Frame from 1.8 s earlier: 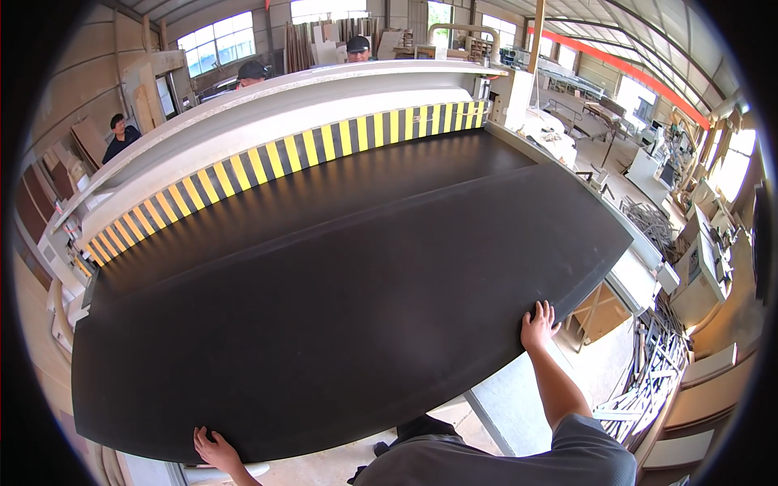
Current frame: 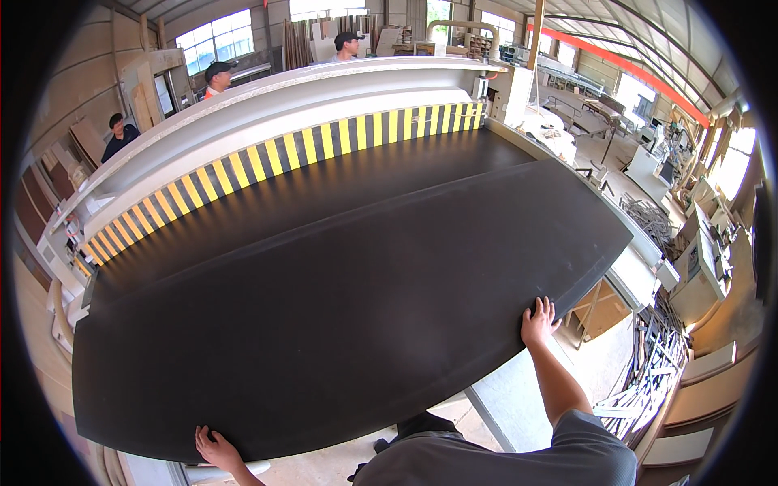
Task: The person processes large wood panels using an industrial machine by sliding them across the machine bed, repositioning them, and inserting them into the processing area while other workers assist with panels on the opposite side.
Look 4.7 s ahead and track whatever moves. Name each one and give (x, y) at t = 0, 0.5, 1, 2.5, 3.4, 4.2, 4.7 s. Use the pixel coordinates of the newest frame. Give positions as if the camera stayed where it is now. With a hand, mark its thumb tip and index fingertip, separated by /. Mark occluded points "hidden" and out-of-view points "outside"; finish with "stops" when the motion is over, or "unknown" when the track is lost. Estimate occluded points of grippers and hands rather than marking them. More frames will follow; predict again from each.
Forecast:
large black wood panel: (353, 307) (341, 319) (342, 354) (338, 360) (339, 370) (311, 319) (324, 260)
left hand: (211, 434)/(206, 430) (210, 434)/(207, 430) (218, 425)/(209, 418) (209, 419)/(200, 412) (215, 425)/(208, 414) (194, 425)/(194, 420) (184, 379)/(178, 378)

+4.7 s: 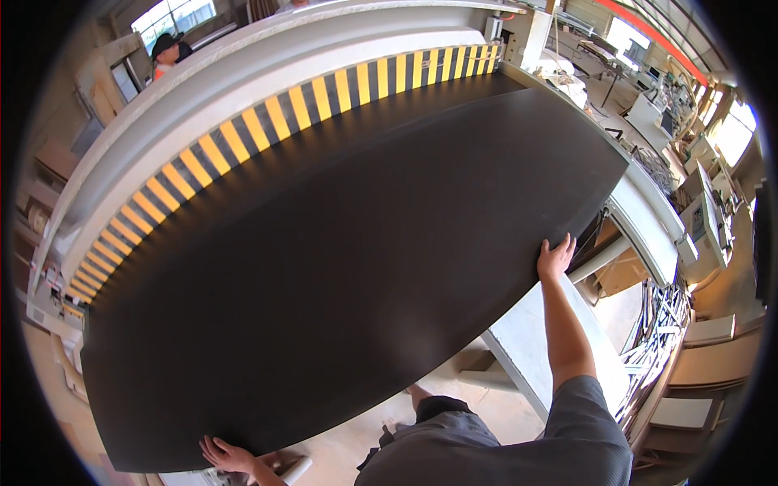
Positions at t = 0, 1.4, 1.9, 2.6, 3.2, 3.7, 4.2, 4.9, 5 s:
large black wood panel: (353, 267) (347, 195) (352, 186) (311, 207) (265, 230) (326, 191) (341, 167) (359, 161) (356, 157)
left hand: (212, 439)/(205, 437) (219, 356)/(206, 368) (215, 353)/(205, 364) (200, 364)/(206, 365) (206, 352)/(218, 355) (195, 345)/(205, 349) (198, 333)/(189, 332) (295, 296)/(277, 268) (296, 291)/(281, 274)
right hand: (547, 240)/(570, 233) (475, 212)/(470, 219) (477, 197)/(471, 205) (473, 195)/(469, 204) (484, 193)/(480, 204) (467, 183)/(462, 193) (431, 172)/(428, 183) (428, 207)/(432, 228) (432, 208)/(432, 227)

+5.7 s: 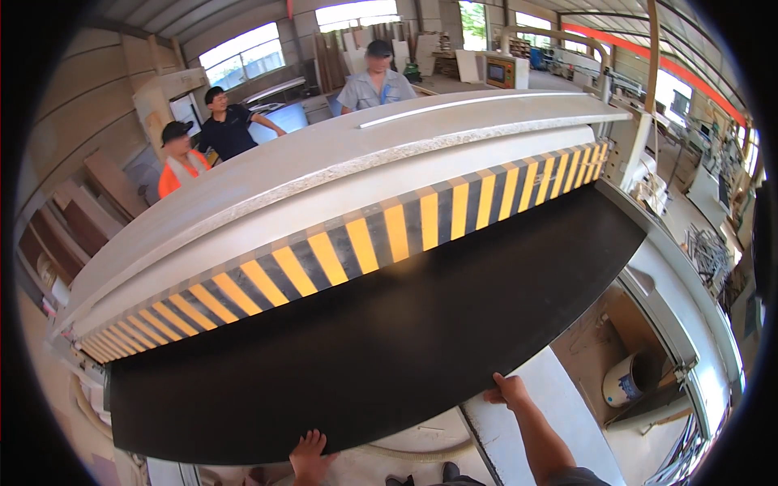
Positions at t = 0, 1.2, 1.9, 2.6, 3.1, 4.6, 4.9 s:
thin black wood strips: hidden hidden hidden hidden hidden (500, 265) (507, 285)
left hand: (336, 451)/(323, 433) (484, 386)/(482, 365) unknown

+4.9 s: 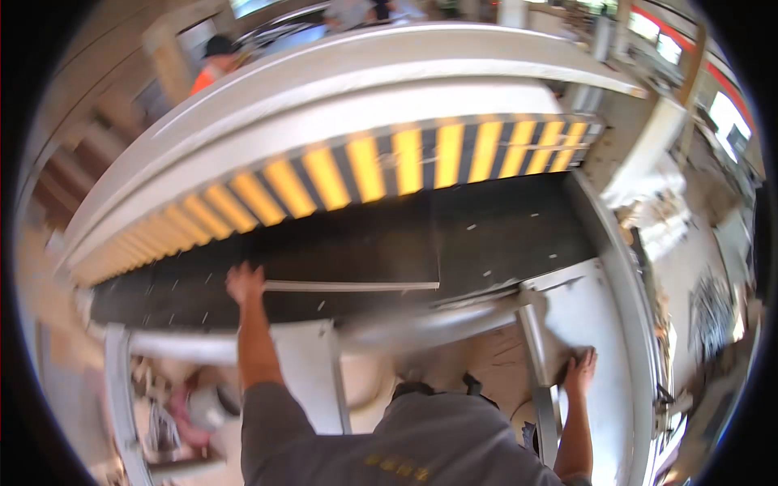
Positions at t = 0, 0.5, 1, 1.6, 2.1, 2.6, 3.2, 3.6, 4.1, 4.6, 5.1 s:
thin black wood strips: (350, 287) (459, 238) (482, 198) (479, 196) (481, 191) (478, 191) (474, 190) (482, 186) (482, 186) hidden hidden
left hand: (257, 272)/(242, 266) (357, 240)/(342, 231) (389, 210)/(379, 200) (396, 211)/(380, 199) (397, 207)/(379, 207) (393, 205)/(373, 206) (394, 215)/(388, 209) (411, 249)/(408, 239) (442, 285)/(442, 277) (440, 281)/(441, 276) (439, 274)/(439, 268)

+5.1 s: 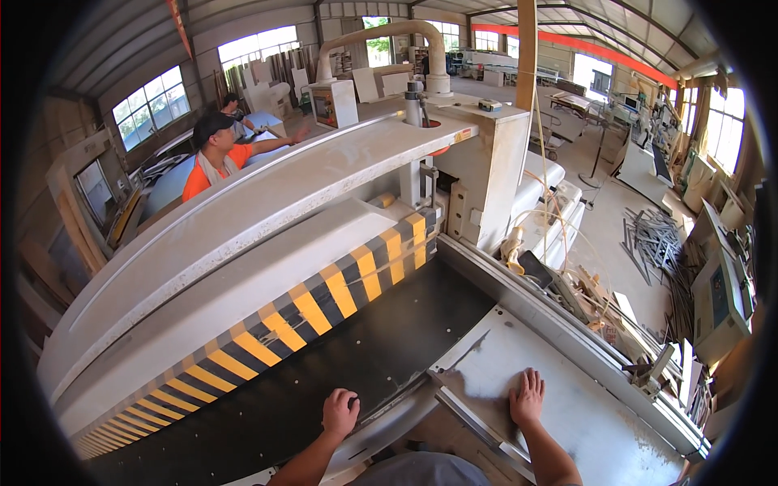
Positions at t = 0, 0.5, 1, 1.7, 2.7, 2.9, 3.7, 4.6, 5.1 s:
left hand: (358, 400)/(355, 396) (355, 399)/(352, 394) (354, 399)/(352, 395) (350, 398)/(347, 393) (348, 399)/(344, 392) (330, 401)/(327, 393) stops

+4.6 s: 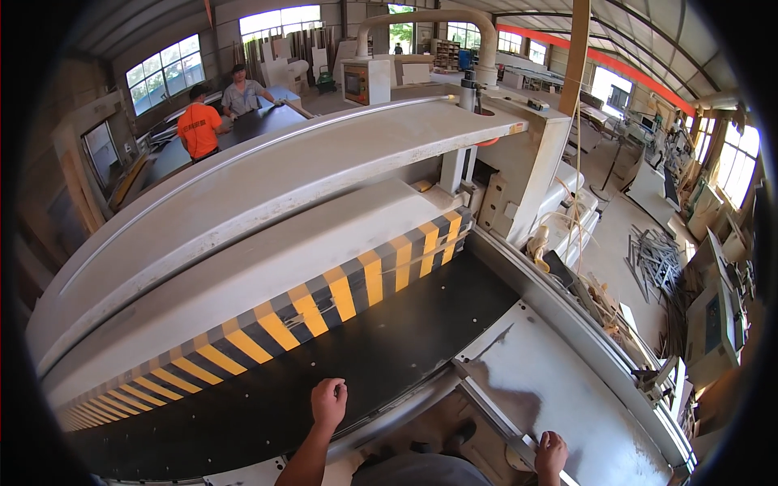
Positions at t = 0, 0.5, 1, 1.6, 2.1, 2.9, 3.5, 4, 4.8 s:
thin black wood strips: hidden hidden hidden (377, 298) (399, 306) (573, 382) hidden hidden hidden
left hand: (345, 387)/(343, 382) (345, 387)/(343, 382) (365, 364)/(364, 358) (374, 317)/(366, 300) (358, 348)/(343, 329) (433, 475)/(409, 445) (329, 456)/(311, 446) (293, 449)/(276, 445) (276, 443)/(262, 440)
right hand: (546, 434)/(545, 438) (544, 436)/(544, 438) (542, 434)/(542, 435) (539, 434)/(539, 436) (531, 434)/(532, 432) (528, 418)/(523, 399) (609, 352)/(617, 339) (553, 385)/(570, 375) (559, 384)/(576, 375)

